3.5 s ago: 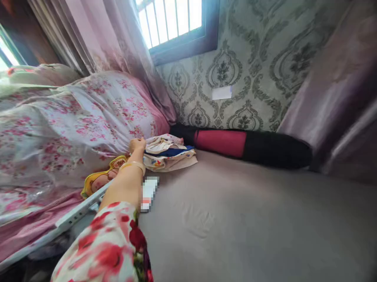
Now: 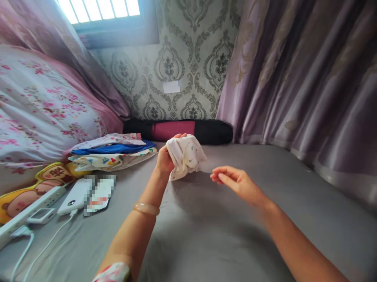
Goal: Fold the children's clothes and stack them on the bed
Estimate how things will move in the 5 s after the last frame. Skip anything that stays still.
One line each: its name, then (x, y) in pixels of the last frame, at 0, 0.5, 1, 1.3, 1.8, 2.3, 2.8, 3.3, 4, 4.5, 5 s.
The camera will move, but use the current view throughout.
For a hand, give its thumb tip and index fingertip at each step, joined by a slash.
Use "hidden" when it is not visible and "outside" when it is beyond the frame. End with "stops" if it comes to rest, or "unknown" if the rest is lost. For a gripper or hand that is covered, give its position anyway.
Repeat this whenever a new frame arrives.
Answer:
white patterned baby shirt: (186, 156) (193, 172) (196, 179) (205, 178) (208, 179) (213, 186) (210, 194) (211, 189) (213, 193) (214, 195) (216, 193)
left hand: (175, 140)/(185, 135) (185, 155)/(191, 154) (182, 153)/(192, 160) (197, 176)/(198, 167) (203, 176)/(204, 166) (205, 172)/(206, 173) (211, 177)/(208, 183) (188, 171)/(186, 176) (192, 183)/(197, 182) (195, 183)/(197, 185) (190, 177)/(190, 178)
right hand: (218, 174)/(213, 173) (209, 156)/(206, 160) (212, 168)/(208, 167) (220, 164)/(212, 162) (239, 165)/(228, 159) (234, 182)/(227, 185) (210, 176)/(206, 173) (223, 170)/(222, 173) (226, 182)/(225, 185) (231, 187)/(230, 190) (232, 186)/(230, 186)

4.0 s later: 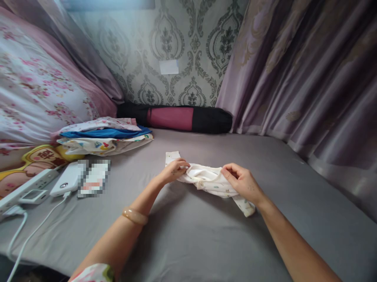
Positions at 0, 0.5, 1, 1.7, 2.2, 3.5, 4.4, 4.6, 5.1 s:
white patterned baby shirt: (207, 180) (209, 182) (211, 181) (204, 163) (202, 149) (203, 145) (201, 153) (195, 184) (196, 194)
left hand: (188, 170)/(192, 169) (190, 170)/(192, 172) (185, 163)/(185, 165) (179, 119)/(176, 121) (176, 113)/(171, 114) (193, 105)/(187, 109) (177, 112)/(174, 113) (178, 129)/(176, 131) (182, 158)/(183, 160)
right hand: (222, 170)/(221, 173) (226, 175)/(225, 178) (227, 174)/(225, 174) (247, 130)/(241, 130) (240, 121)/(238, 123) (230, 112)/(227, 116) (238, 121)/(237, 126) (226, 134)/(228, 138) (215, 161)/(213, 163)

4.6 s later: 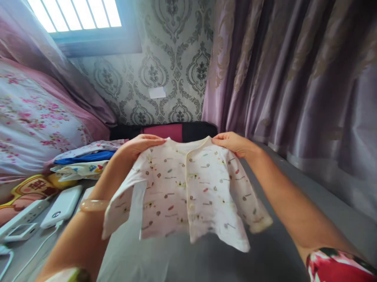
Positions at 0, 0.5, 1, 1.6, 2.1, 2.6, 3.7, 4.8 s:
white patterned baby shirt: (187, 190) (192, 204) (193, 208) (189, 185) (188, 182) stops
left hand: (167, 143)/(166, 145) (175, 171)/(177, 172) (180, 169)/(179, 172) (178, 157)/(178, 158) (173, 155)/(167, 163) (158, 172)/(154, 175) unknown
right hand: (207, 142)/(211, 146) (206, 169)/(205, 171) (202, 169)/(202, 170) (198, 157)/(198, 158) (208, 153)/(210, 161) (225, 173)/(229, 175) (241, 166)/(240, 166) (196, 162)/(196, 157)

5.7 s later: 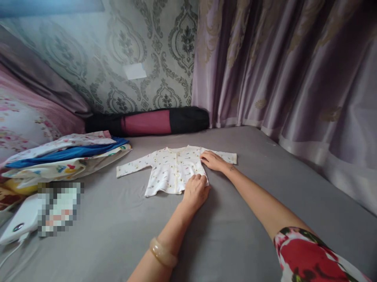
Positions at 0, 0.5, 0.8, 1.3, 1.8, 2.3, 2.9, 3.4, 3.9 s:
left hand: (208, 186)/(206, 185) (206, 180)/(207, 183) (211, 184)/(213, 187) (168, 170)/(174, 167) (150, 182)/(148, 186) (148, 185)/(146, 186) (152, 176)/(156, 169) (176, 176)/(177, 168) (184, 174)/(184, 170)
right hand: (202, 160)/(200, 160) (203, 159)/(201, 161) (203, 160)/(202, 163) (189, 169)/(191, 160) (186, 172)/(188, 163) (178, 180)/(181, 168) (172, 187)/(169, 177) (185, 171)/(187, 160) (188, 174)/(189, 164)

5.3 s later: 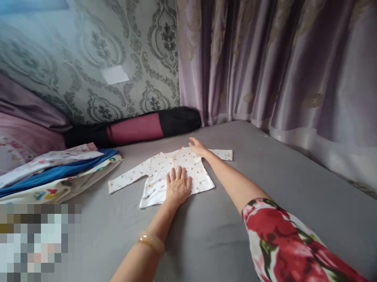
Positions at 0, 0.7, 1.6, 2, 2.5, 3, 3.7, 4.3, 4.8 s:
left hand: (190, 178)/(186, 169) (193, 156)/(197, 155) (203, 156)/(199, 149) (205, 156)/(199, 148) (206, 159)/(200, 148) (195, 155)/(192, 145) (169, 167)/(167, 158) (169, 167)/(169, 158) (169, 167)/(169, 160)
right hand: (190, 143)/(190, 139) (230, 156)/(229, 154) (226, 140)/(227, 138) (229, 144)/(228, 143) (204, 133)/(203, 133) (202, 137)/(199, 136) (174, 153)/(176, 151) (172, 161)/(170, 159) (177, 157)/(181, 150)

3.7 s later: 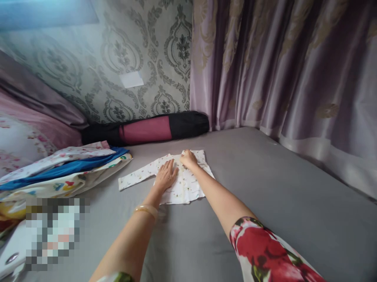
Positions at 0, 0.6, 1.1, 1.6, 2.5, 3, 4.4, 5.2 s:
right hand: (181, 156)/(183, 155) (180, 164)/(177, 162) (184, 161)/(188, 154) (194, 158)/(197, 152) (192, 158)/(199, 152) (185, 161)/(187, 154) (177, 160)/(177, 153) (187, 159)/(188, 153)

